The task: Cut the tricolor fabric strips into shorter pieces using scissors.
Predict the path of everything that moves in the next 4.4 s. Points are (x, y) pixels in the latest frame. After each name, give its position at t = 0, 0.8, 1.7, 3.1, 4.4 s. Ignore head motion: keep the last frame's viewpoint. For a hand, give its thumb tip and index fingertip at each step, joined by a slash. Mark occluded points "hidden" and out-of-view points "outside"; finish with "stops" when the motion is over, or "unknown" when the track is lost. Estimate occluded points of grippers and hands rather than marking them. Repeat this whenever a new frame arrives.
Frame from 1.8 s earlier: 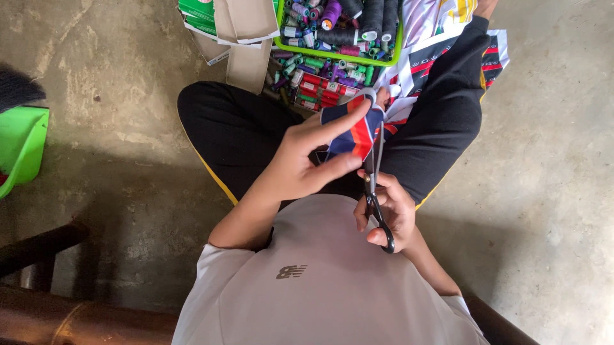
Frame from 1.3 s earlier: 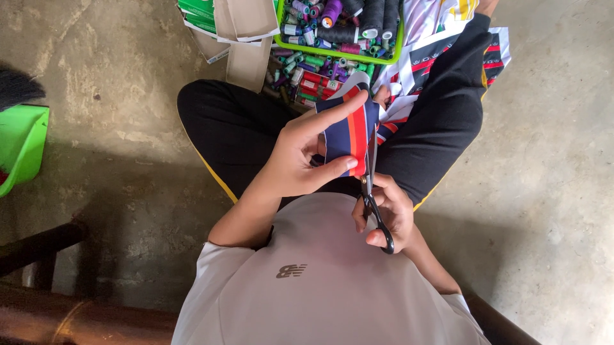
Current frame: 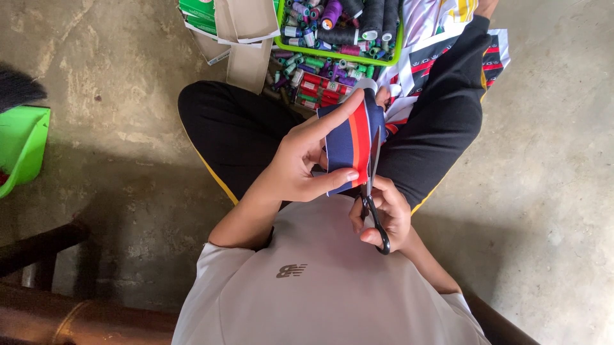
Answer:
black-handled scissors: (368, 190) (368, 191) (367, 190) (361, 177) (386, 115)
navy, orange and red fabric strip: (349, 144) (347, 145) (346, 144) (339, 132) (365, 154)
striped fabric sheet with white edges: (378, 125) (378, 126) (377, 127) (372, 129) (349, 125)
left hand: (352, 155)/(356, 104) (350, 155)/(354, 104) (344, 154)/(346, 101) (343, 138)/(345, 83) (383, 146)/(390, 136)
right hand: (364, 240)/(359, 176) (360, 235)/(359, 177) (354, 229)/(358, 177) (345, 219)/(356, 172) (359, 143)/(371, 136)

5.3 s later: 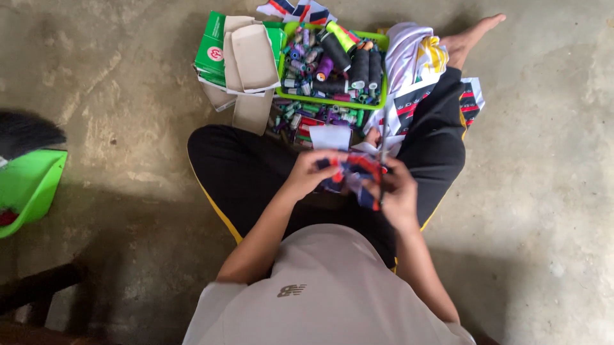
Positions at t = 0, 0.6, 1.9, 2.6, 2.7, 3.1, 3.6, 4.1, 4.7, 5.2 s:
black-handled scissors: (382, 161) (378, 175) (357, 201) stops
navy, orange and red fabric strip: (347, 172) (342, 151) (338, 161) (342, 165) (342, 165) (340, 166) (338, 166) (337, 166) (339, 174) (337, 175)
striped fabric sheet with white edges: (334, 146) (360, 177) (369, 163) (372, 162) (371, 163) (370, 162) stops
left hand: (341, 173)/(347, 163) (343, 141)/(350, 118) (349, 172)/(356, 121) (352, 183)/(360, 123) (352, 183)/(360, 122) (352, 188)/(359, 128) (349, 189)/(356, 127) (348, 190)/(355, 127) (345, 195)/(357, 131) (344, 198)/(357, 133)
right hand: (360, 182)/(377, 161) (369, 207)/(371, 169) (354, 246)/(353, 193) (350, 249)/(352, 194) (351, 250)/(353, 194) (350, 246)/(351, 197) (345, 242)/(351, 196) (344, 240)/(351, 195) (350, 248)/(355, 196) (347, 242)/(355, 194)

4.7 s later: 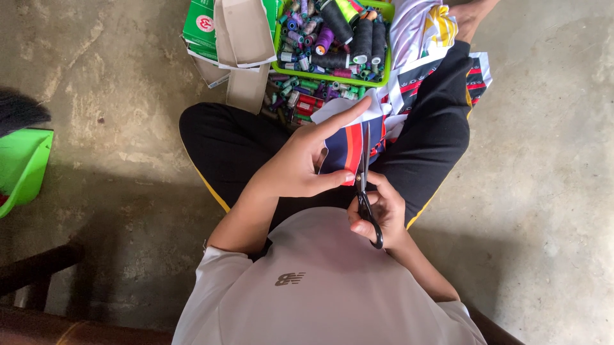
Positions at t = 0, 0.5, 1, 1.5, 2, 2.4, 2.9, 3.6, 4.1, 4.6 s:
black-handled scissors: (362, 182) (361, 180) (360, 179) (358, 179) (357, 178) (357, 179) (358, 178) (355, 175) (354, 177) (364, 142)
navy, orange and red fabric strip: (344, 149) (342, 150) (342, 149) (340, 150) (338, 146) (333, 140) (338, 137) (338, 142) (341, 147) (329, 137)
striped fabric sheet with white edges: (376, 138) (375, 137) (374, 137) (371, 138) (370, 139) (371, 145) (374, 146) (373, 148) (375, 148) (368, 150)
left hand: (350, 172)/(366, 100) (349, 175)/(365, 103) (349, 176)/(364, 103) (347, 177)/(361, 104) (349, 159)/(362, 101) (347, 137)/(363, 109) (349, 143)/(351, 99) (349, 150)/(343, 90) (350, 159)/(343, 94) (335, 136)/(326, 86)
right hand: (354, 227)/(359, 172) (350, 221)/(360, 170) (348, 217)/(358, 169) (347, 217)/(357, 170) (345, 217)/(354, 170) (346, 220)/(352, 170) (347, 219)/(352, 167) (351, 220)/(340, 169) (343, 219)/(343, 174) (341, 170)/(368, 141)

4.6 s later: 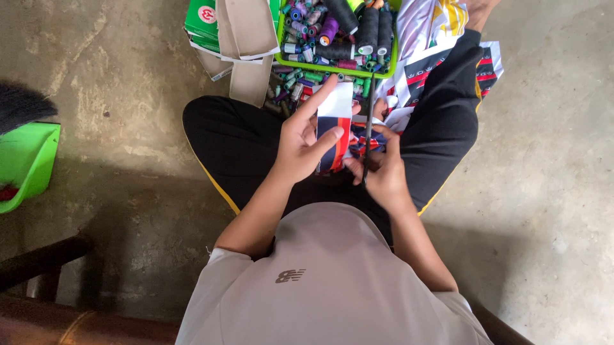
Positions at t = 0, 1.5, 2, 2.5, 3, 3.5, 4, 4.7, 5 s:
black-handled scissors: (368, 134) (420, 158) stops
navy, orange and red fabric strip: (333, 129) (366, 164) (366, 120) (355, 137) (326, 132) (365, 142) (376, 162) (353, 158) (375, 144)
striped fabric sheet with white edges: (363, 142) (363, 142) (363, 142) (363, 142) (363, 142) (363, 142) (352, 130) (355, 134) (343, 145)
left hand: (339, 128)/(329, 76) (350, 154)/(367, 139) (344, 142)/(354, 157) (357, 153)/(354, 165) (324, 97)/(326, 86) (338, 120)/(359, 133) (342, 125)/(351, 147) (339, 127)/(343, 100) (315, 132)/(320, 113)
right hand: (346, 163)/(373, 133) (361, 161)/(349, 158) (362, 121)/(355, 95) (377, 111)/(383, 132) (328, 184)/(322, 184) (362, 139)/(338, 144) (344, 154)/(342, 158) (355, 155)/(353, 164) (381, 142)/(378, 157)

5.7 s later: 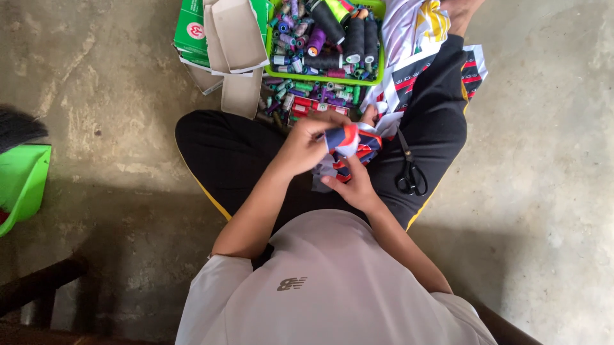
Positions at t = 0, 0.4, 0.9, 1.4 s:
navy, orange and red fabric strip: (341, 139) (346, 150) (340, 166) (352, 153)
left hand: (348, 131)/(350, 132) (355, 144)/(355, 148) (319, 140)/(329, 133) (338, 186)/(348, 181)
right hand: (323, 179)/(335, 144) (317, 175)/(333, 141) (332, 204)/(323, 194) (351, 166)/(337, 148)

